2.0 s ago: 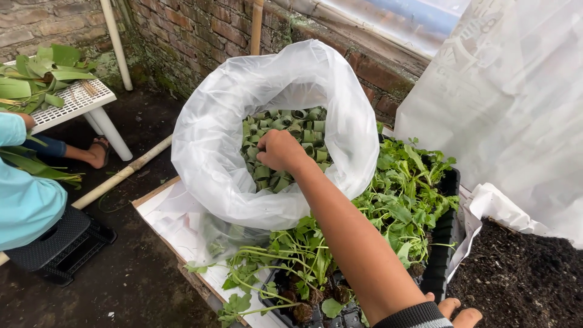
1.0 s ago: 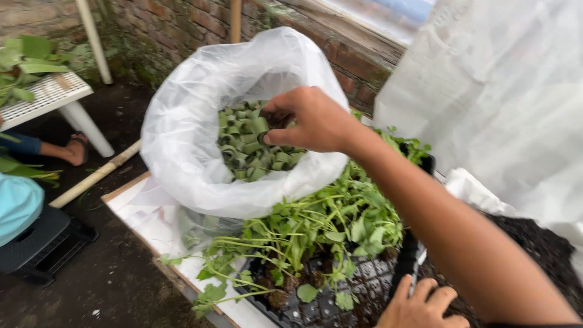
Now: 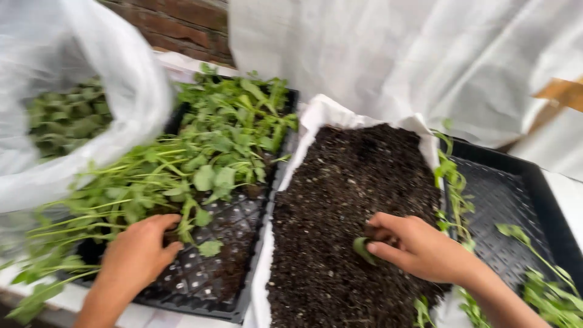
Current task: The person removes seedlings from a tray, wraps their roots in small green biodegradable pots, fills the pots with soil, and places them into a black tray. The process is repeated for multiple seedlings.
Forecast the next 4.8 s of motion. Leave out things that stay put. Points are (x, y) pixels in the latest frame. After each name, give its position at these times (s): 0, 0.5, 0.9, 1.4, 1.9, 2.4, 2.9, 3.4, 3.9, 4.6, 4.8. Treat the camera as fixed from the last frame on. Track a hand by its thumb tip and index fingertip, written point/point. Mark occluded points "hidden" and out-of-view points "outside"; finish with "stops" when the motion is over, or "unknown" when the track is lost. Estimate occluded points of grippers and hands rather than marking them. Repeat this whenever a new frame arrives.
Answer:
small green rolled-leaf pot: (364, 249) (366, 249) (367, 246) (367, 246) (369, 248) (358, 231) (347, 212) (345, 210) (340, 210) stops
green seedling with root plug: hidden (177, 220) (230, 186) (436, 195) (425, 217) (413, 213) (385, 191) (382, 191) (376, 191) stops
left hand: (180, 247)/(178, 217) (175, 240)/(164, 225) (222, 226)/(221, 179) (416, 218)/(404, 197) (377, 258)/(388, 240) (382, 222)/(380, 235) (388, 227)/(387, 209) (385, 223)/(385, 208) (378, 222)/(378, 205) (380, 224)/(382, 207) (374, 221)/(378, 205)
right hand: (369, 248)/(365, 234) (380, 243)/(374, 228) (396, 247)/(394, 220) (397, 229)/(394, 196) (406, 238)/(403, 219) (404, 239)/(394, 211) (403, 228)/(396, 218) (393, 224)/(393, 208) (387, 218)/(389, 206) (383, 222)/(381, 205) (394, 215)/(385, 205)

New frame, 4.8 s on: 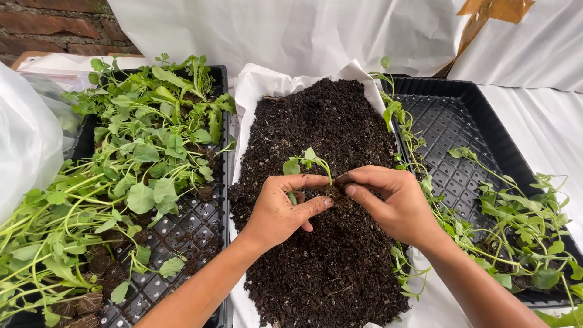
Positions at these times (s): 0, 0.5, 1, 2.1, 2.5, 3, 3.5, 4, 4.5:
small green rolled-leaf pot: (292, 198) (303, 204) (303, 250) (297, 227) (300, 219) (286, 198) (297, 210) (307, 213) (305, 243)
green seedling with root plug: (326, 169) (335, 170) (362, 162) (371, 175) (356, 181) (362, 175) (349, 178) (349, 176) (341, 190)
left hand: (330, 201)/(331, 182) (340, 220)/(332, 180) (305, 192)/(310, 174) (308, 249)/(308, 214) (311, 236)/(307, 201) (281, 198)/(290, 182) (294, 214)/(297, 192) (290, 223)/(308, 199) (307, 240)/(294, 237)
right hand: (348, 187)/(338, 180) (336, 203)/(330, 178) (357, 187)/(346, 179) (352, 220)/(346, 197) (331, 228)/(324, 210) (338, 220)/(330, 201) (320, 221)/(317, 205) (324, 217)/(321, 200) (324, 234)/(318, 218)

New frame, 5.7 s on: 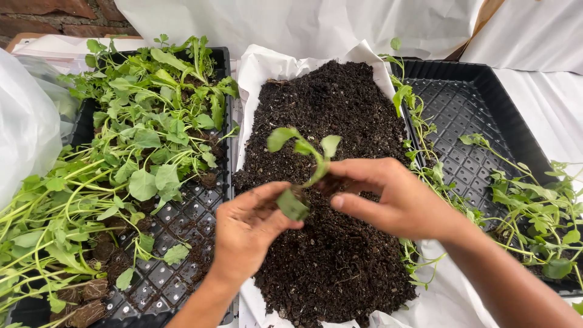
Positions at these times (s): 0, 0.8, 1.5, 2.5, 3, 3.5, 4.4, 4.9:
small green rolled-leaf pot: (292, 205) (285, 220) (288, 210) (289, 223) (285, 232) (285, 240) (306, 226) (303, 212)
green seedling with root plug: (317, 160) (298, 172) (283, 170) (287, 190) (285, 192) (281, 199) (288, 180) (277, 180)
left hand: (294, 217)/(292, 189) (288, 231)/(283, 201) (291, 219)/(280, 195) (293, 230)/(285, 211) (291, 239)/(286, 214) (289, 246)/(284, 221) (291, 238)/(291, 212) (305, 241)/(297, 202)
right hand: (328, 203)/(305, 192) (338, 239)/(327, 225) (318, 212)/(296, 178) (308, 219)/(299, 217) (323, 224)/(315, 212) (319, 249)/(297, 238) (313, 233)/(308, 215) (313, 223)/(301, 206)

